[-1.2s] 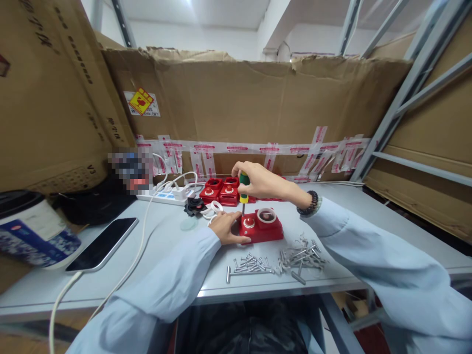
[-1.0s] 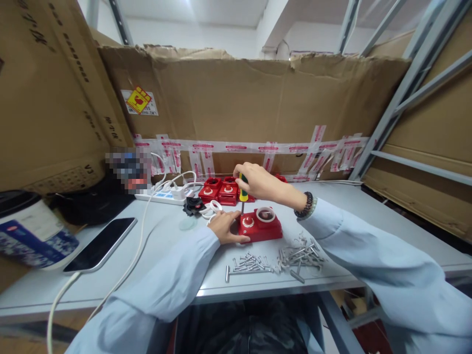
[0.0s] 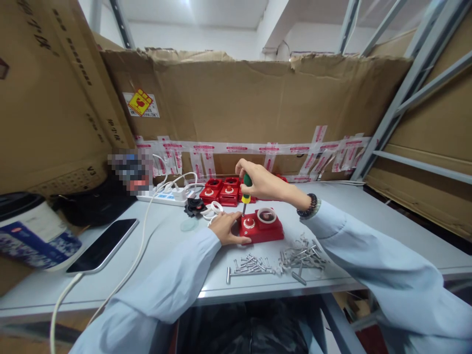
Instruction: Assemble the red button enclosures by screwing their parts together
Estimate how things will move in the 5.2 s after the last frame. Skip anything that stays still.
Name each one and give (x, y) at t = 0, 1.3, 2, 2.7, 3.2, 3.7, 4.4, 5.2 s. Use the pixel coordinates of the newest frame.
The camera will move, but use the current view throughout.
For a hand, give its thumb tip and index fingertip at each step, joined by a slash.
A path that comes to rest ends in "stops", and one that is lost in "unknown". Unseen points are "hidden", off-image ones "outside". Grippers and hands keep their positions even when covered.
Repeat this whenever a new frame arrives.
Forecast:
green and yellow screwdriver: (246, 193) (245, 192) (247, 191) (262, 180) (272, 187) (258, 203) (251, 207) (247, 205)
silver screw: hidden hidden (243, 212) (242, 205) (248, 239) hidden hidden hidden
left hand: (249, 242)/(243, 217) (250, 242)/(243, 218) (247, 224)/(246, 210) (246, 212)/(243, 212) (252, 242)/(248, 239) (252, 240)/(250, 213) (251, 238)/(249, 218) (252, 238)/(250, 217)
right hand: (244, 186)/(239, 178) (242, 189)/(239, 177) (246, 192)/(242, 174) (266, 176)/(264, 156) (271, 179)/(274, 167) (258, 194)/(257, 185) (244, 198)/(243, 184) (240, 192)/(250, 192)

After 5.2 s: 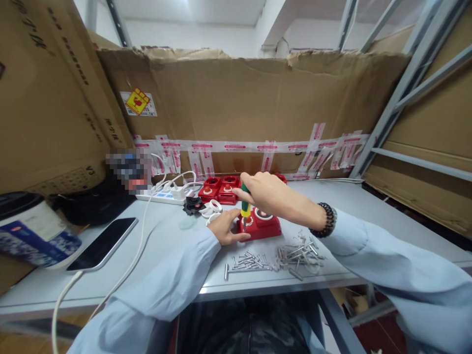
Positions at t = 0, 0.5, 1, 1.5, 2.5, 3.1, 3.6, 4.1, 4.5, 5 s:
green and yellow screwdriver: (245, 204) (244, 207) (251, 208) (251, 206) (249, 201) (249, 201) (251, 198) stops
left hand: (250, 236)/(249, 215) (250, 236)/(249, 216) (250, 237)/(250, 213) (250, 237)/(249, 213) (251, 237)/(251, 214) (250, 236)/(250, 213) (250, 236)/(250, 214) (250, 236)/(250, 212) (244, 230)/(245, 224) (248, 229)/(241, 229)
right hand: (237, 190)/(248, 190) (240, 202)/(239, 195) (245, 201)/(239, 191) (246, 197)/(242, 184) (251, 201)/(245, 184) (251, 202)/(243, 189) (248, 198)/(245, 181) (254, 203)/(245, 177) stops

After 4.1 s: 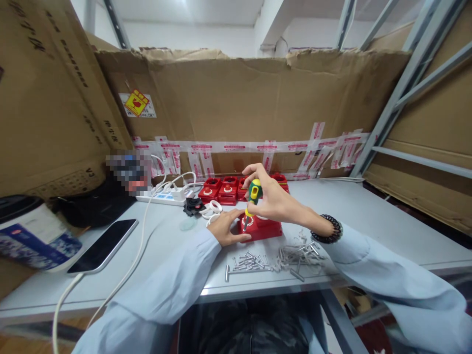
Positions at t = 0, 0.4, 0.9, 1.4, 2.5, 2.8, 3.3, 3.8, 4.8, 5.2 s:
green and yellow screwdriver: (253, 199) (254, 199) (253, 197) (267, 184) (303, 184) (277, 193) (277, 205) (280, 207) (290, 212) (290, 212)
red enclosure cover: (260, 225) (261, 223) (261, 223) (261, 223) (261, 223) (259, 220) (248, 197) (199, 165) (185, 162) (187, 163)
white plastic ring: (265, 214) (265, 214) (265, 214) (265, 214) (265, 214) (265, 214) (249, 186) (193, 156) (175, 152) (178, 153)
black button knob: hidden hidden hidden hidden hidden hidden (262, 217) (265, 216) (196, 201) (193, 203)
left hand: (250, 237)/(249, 212) (244, 231)/(245, 225) (248, 230)/(241, 229) (247, 226)/(243, 229) (252, 237)/(251, 233) (256, 235)/(252, 206) (245, 210)/(241, 195) (199, 177)/(198, 172) (187, 175)/(184, 168) (189, 175)/(184, 169)
right hand: (253, 203)/(244, 177) (248, 202)/(247, 176) (250, 201)/(247, 179) (263, 185)/(265, 163) (295, 176)/(298, 168) (269, 196)/(271, 195) (275, 211)/(275, 206) (265, 221)/(259, 207) (197, 204)/(197, 198) (192, 206)/(194, 209)

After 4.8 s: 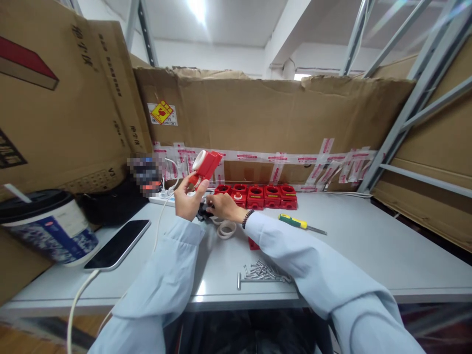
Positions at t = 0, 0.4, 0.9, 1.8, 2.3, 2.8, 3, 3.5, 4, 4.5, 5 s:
red enclosure cover: (205, 168) (206, 170) (225, 183) (275, 225) (265, 222) (274, 209) (273, 212) (273, 217) (277, 210) (271, 215) (277, 207)
white plastic ring: (199, 159) (201, 160) (220, 168) (268, 210) (267, 209) (267, 207) (264, 209) (263, 216) (269, 212) (262, 213) (270, 208)
left hand: (206, 180)/(201, 174) (207, 181)/(202, 175) (225, 192)/(217, 180) (271, 220)/(268, 198) (257, 198)/(259, 219) (266, 215)/(270, 193) (266, 208)/(267, 201) (269, 213)/(259, 212) (265, 219)/(269, 200) (262, 209)/(261, 212) (268, 228)/(271, 203)
right hand: (208, 209)/(209, 203) (204, 211)/(205, 214) (226, 221)/(225, 213) (280, 204)/(269, 218) (266, 227)/(266, 204) (267, 221)/(278, 193) (267, 224)/(276, 197) (267, 231)/(273, 200) (269, 230)/(278, 195) (268, 229)/(274, 198) (270, 227)/(279, 194)

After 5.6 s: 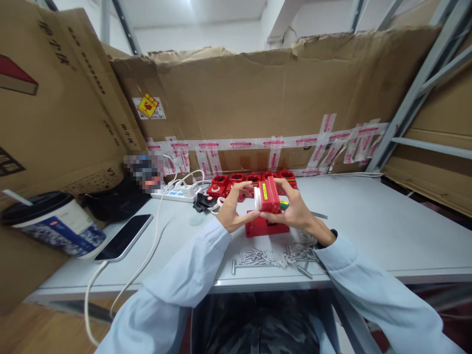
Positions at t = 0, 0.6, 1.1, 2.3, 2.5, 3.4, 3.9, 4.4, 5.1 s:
red enclosure cover: (269, 196) (279, 184) (287, 181) (265, 216) (263, 216) (259, 216) (259, 216) (263, 205) (268, 199)
white plastic ring: (257, 199) (241, 201) (221, 208) (223, 203) (223, 203) (223, 205) (223, 205) (229, 200) (256, 198)
left hand: (259, 212)/(255, 187) (247, 206)/(248, 194) (224, 217)/(228, 205) (255, 233)/(258, 206) (250, 234)/(253, 206) (228, 226)/(228, 210) (227, 218)/(227, 208) (235, 204)/(235, 189) (259, 211)/(256, 188)
right hand: (262, 217)/(267, 183) (268, 200)/(283, 171) (274, 193)/(294, 160) (278, 228)/(270, 206) (278, 232)/(267, 206) (275, 229)/(265, 202) (275, 231)/(264, 206) (271, 218)/(267, 193) (265, 217)/(273, 182)

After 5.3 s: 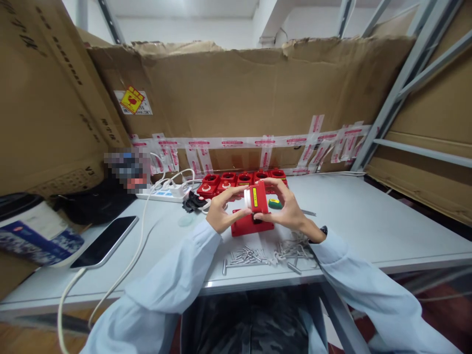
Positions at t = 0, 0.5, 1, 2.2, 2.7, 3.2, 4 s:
red enclosure cover: (259, 199) (263, 201) (262, 202) (265, 213) (263, 214) (266, 222) (263, 218)
white plastic ring: (247, 199) (250, 202) (250, 202) (253, 205) (253, 204) (252, 211) (251, 206)
left hand: (251, 211)/(248, 187) (254, 216)/(251, 187) (253, 216)/(252, 188) (253, 219)/(256, 191) (252, 220)/(255, 193) (252, 226)/(259, 202) (250, 219)/(253, 191)
right hand: (257, 220)/(262, 182) (256, 224)/(265, 186) (257, 225)/(265, 187) (261, 201)/(262, 193) (261, 200)/(260, 195) (262, 192)/(256, 207) (261, 191)/(250, 200)

